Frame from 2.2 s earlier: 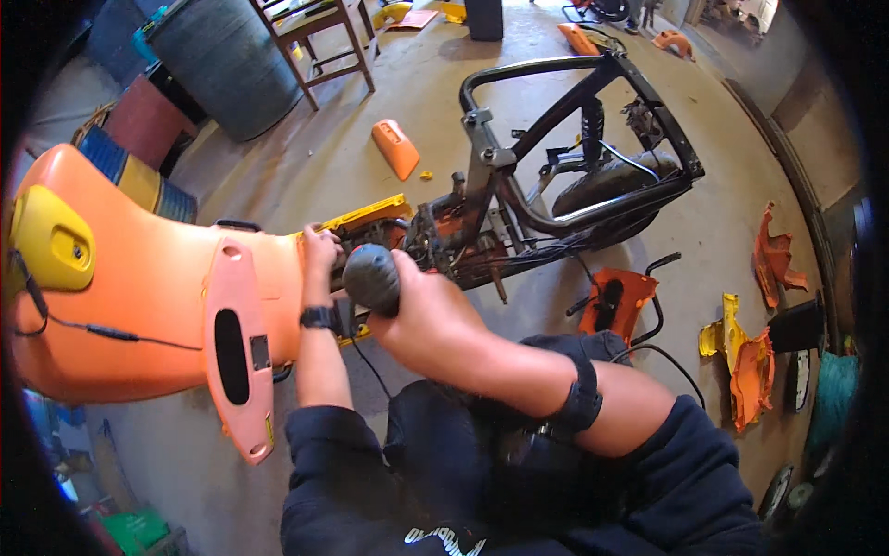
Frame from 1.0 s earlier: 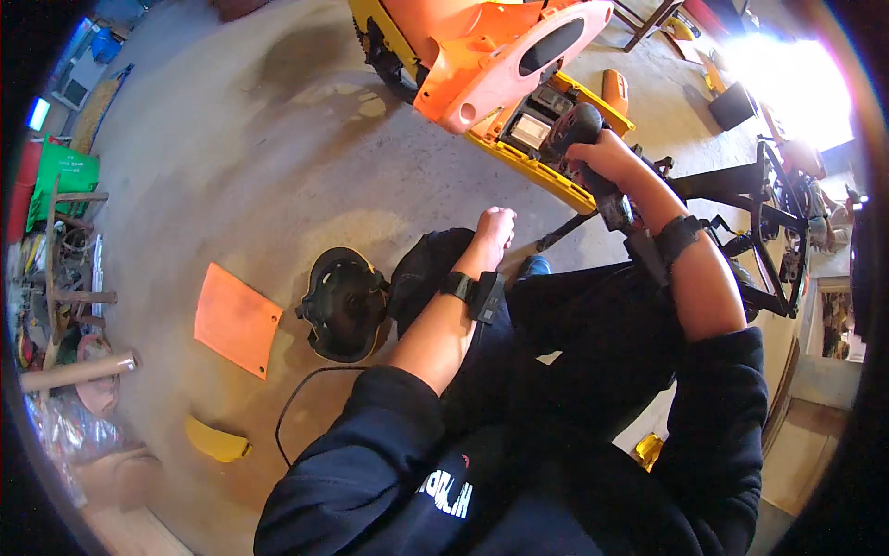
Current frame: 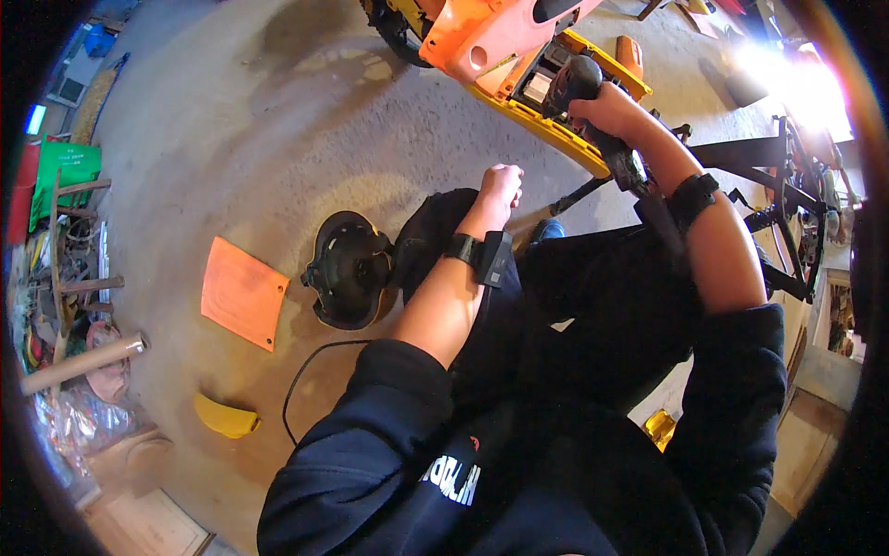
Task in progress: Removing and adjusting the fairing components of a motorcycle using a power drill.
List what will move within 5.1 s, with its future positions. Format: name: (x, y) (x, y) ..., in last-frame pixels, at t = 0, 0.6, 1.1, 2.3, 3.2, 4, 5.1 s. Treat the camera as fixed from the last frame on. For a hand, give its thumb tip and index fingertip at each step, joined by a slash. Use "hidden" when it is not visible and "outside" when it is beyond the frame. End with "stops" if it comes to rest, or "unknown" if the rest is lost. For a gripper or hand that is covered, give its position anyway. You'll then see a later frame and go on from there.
cordless power drill: (589, 111) (584, 105) (589, 121) (592, 120) (600, 111) (603, 117) (629, 117)
yellow helmet with black lining: (350, 270) (350, 270) (350, 270) (350, 270) (350, 270) (350, 270) (296, 279)
left hand: (518, 171)/(522, 173) (511, 168)/(516, 171) (508, 166)/(513, 169) (509, 165)/(515, 169) (544, 117)/(533, 110) (338, 267)/(344, 272) (284, 319)/(275, 304)
right hand: (571, 110)/(579, 110) (567, 101)/(576, 104) (560, 103)/(572, 103) (563, 103)/(575, 101) (582, 98)/(592, 108) (585, 109)/(592, 114) (614, 96)/(624, 102)

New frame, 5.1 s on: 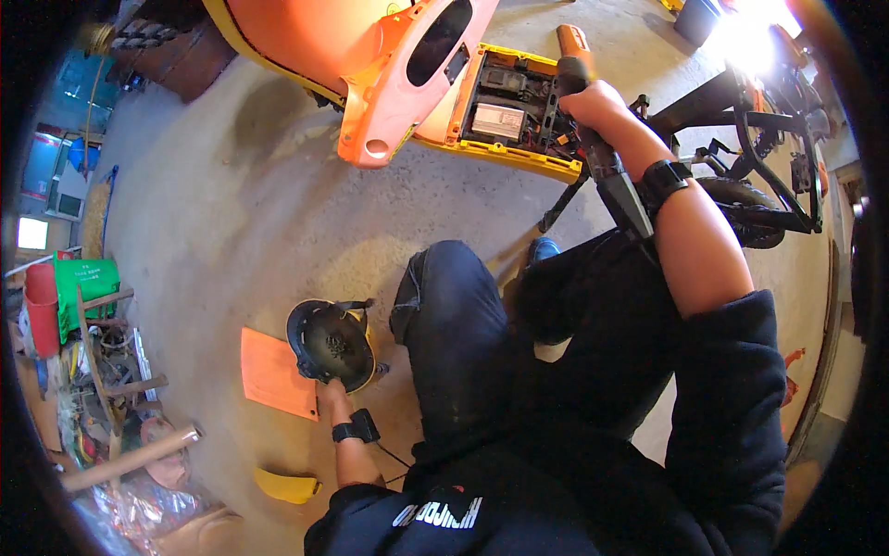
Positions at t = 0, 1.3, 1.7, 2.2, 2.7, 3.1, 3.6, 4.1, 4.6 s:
cordless power drill: (586, 118) (501, 260) (528, 254) (528, 251) (523, 250) (555, 251) (553, 249) (553, 272) (553, 291)
orange dashboard cover with oval display: (421, 63) (441, 45) (450, 71) (468, 89) (403, 80) (446, 69) (435, 72) stops
long yellow side fairing: (465, 150) (465, 150) (465, 150) (465, 150) (465, 150) (465, 150) (465, 150) (465, 150) (489, 154)
left hand: (330, 383)/(319, 371) (400, 142)/(387, 131) (295, 127)/(325, 119) (301, 148)/(323, 138) (268, 155)/(285, 146) (378, 147)/(365, 143) (274, 168)/(291, 150) (466, 147)/(459, 149) (475, 143)/(472, 135)
right hand: (563, 103)/(579, 104) (503, 332)/(489, 318) (518, 322)/(499, 308) (514, 312)/(491, 298) (511, 316)/(488, 307) (515, 306)/(502, 294) (524, 315)/(506, 300) unknown

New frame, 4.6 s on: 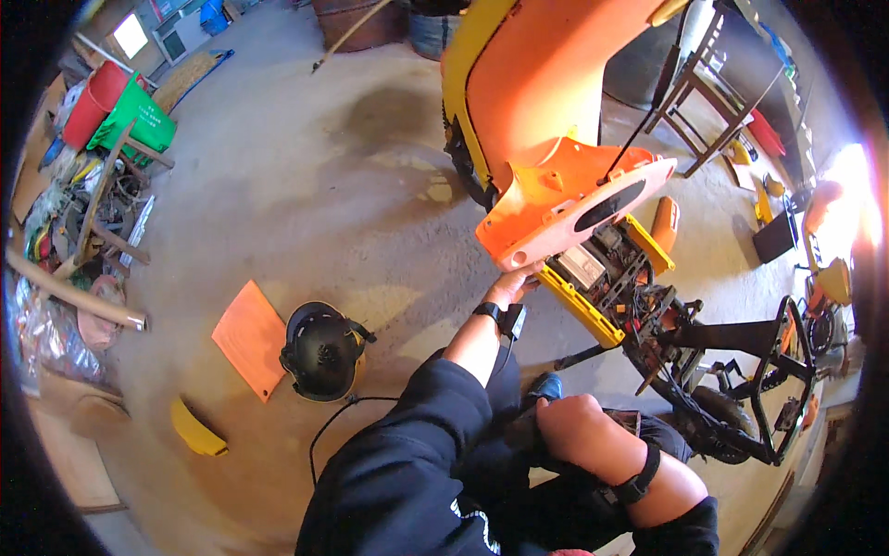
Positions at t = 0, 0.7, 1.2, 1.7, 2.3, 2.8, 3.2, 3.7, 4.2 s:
cordless power drill: (545, 424) (526, 433) (524, 433) (519, 427) (578, 425) (525, 437) (521, 457) (521, 447) (511, 449)
long yellow side fairing: (550, 281) (540, 282) (540, 274) (528, 271) (526, 273) (520, 263) (516, 260) (533, 267) (536, 278)
left hand: (541, 263)/(540, 253) (537, 265)/(526, 252) (535, 256)/(524, 233) (528, 256)/(504, 238) (525, 257)/(514, 245) (486, 227)/(517, 229) (497, 211)/(510, 212) (495, 212)/(505, 217) (481, 210)/(499, 211)
right hand: (551, 429)/(551, 414) (549, 431)/(537, 401) (557, 432)/(542, 399) (546, 427)/(533, 399) (537, 458)/(531, 433) (556, 436)/(541, 407) (551, 449)/(532, 428) (556, 450)/(532, 418) (541, 452)/(522, 422)

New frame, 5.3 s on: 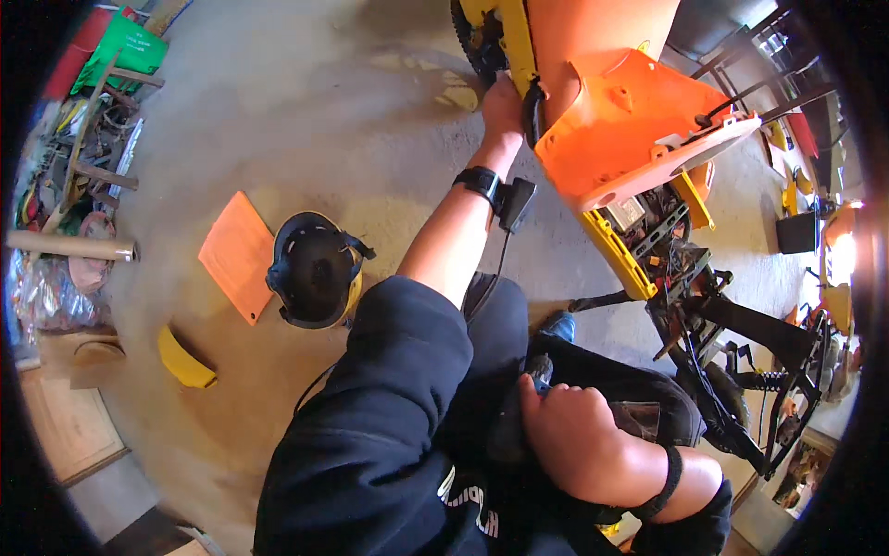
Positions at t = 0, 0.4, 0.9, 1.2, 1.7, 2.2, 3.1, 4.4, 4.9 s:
cordless power drill: (520, 410) (505, 411) (508, 406) (510, 417) (524, 437) (529, 418) (603, 380) (583, 368) (600, 362)
long yellow side fairing: (525, 76) (483, 73) (506, 79) (523, 127) (554, 184) (565, 202) (553, 204) (529, 201) (525, 201)
left hand: (500, 71)/(526, 85) (464, 69)/(476, 86) (494, 69)/(519, 78) (485, 105)/(512, 113) (525, 135)/(537, 131) (518, 152)/(527, 165) (544, 172)/(537, 155) (522, 177)/(504, 172) (519, 175)/(513, 156)
right hand: (550, 416)/(532, 378) (536, 420)/(521, 379) (537, 415)/(523, 371) (543, 425)/(523, 383) (546, 429)/(527, 395) (539, 422)/(525, 389) (637, 410)/(647, 348) (563, 391)/(581, 367) (626, 226)/(620, 214)

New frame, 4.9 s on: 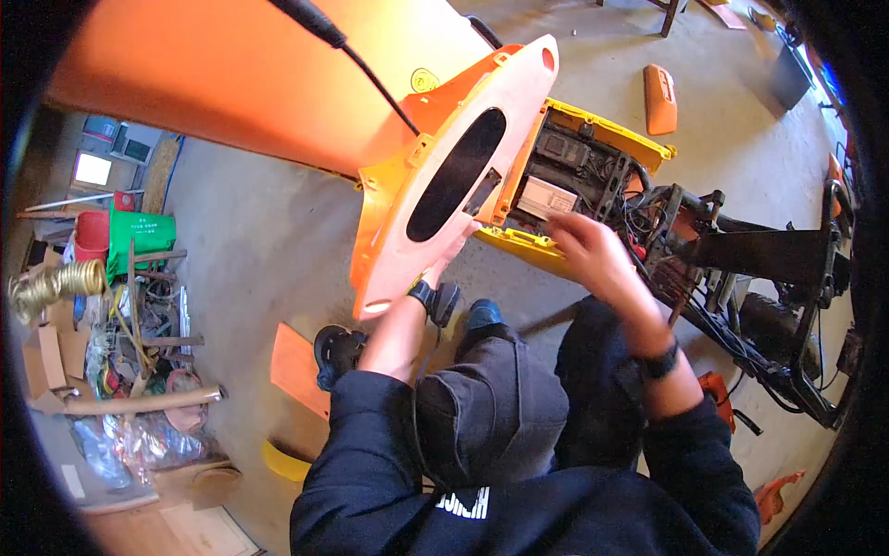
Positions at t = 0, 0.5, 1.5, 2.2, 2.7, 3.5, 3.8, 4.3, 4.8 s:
long yellow side fairing: (493, 239) (489, 239) (496, 246) (500, 235) (496, 239) (451, 281) (422, 270) (405, 251) (413, 267)
large orange leg shield panel: (264, 83) (283, 77) (250, 78) (235, 77) (210, 84) (463, 143) (472, 119) (471, 127) (463, 107)
left hand: (472, 223)/(468, 204) (469, 229)/(466, 225) (487, 227)/(473, 215) (494, 223)/(465, 197) (483, 218)/(467, 203) (518, 217)/(493, 191) (534, 215)/(502, 191) (531, 218)/(503, 196) (534, 220)/(503, 198)
right hand: (559, 234)/(555, 221) (496, 198)/(511, 205) (517, 189)/(527, 203) (515, 192)/(525, 203) (513, 190)/(526, 200) (524, 188)/(532, 196) (547, 179)/(553, 189) (565, 179)/(574, 192) (550, 177)/(558, 183)

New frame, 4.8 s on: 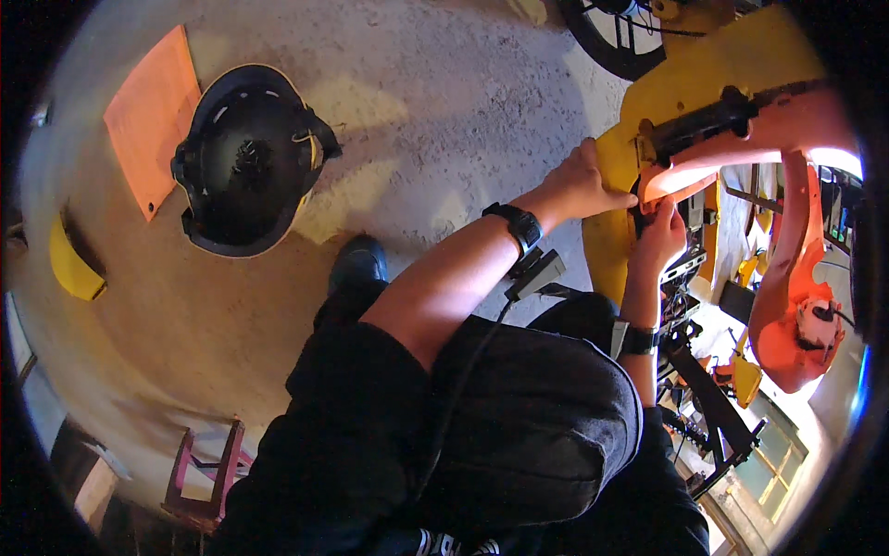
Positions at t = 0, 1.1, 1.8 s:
yellow helmet with black lining: (251, 160) (250, 152) (169, 295)
long yellow side fairing: (615, 167) (664, 188) (664, 188)
large orange leg shield panel: (757, 139) (736, 60) (727, 38)
left hand: (628, 205)/(609, 147) (272, 235)/(246, 219) (192, 338)/(189, 324)
right hand: (670, 197)/(656, 198) (642, 161)/(629, 168) (604, 156)/(604, 162)

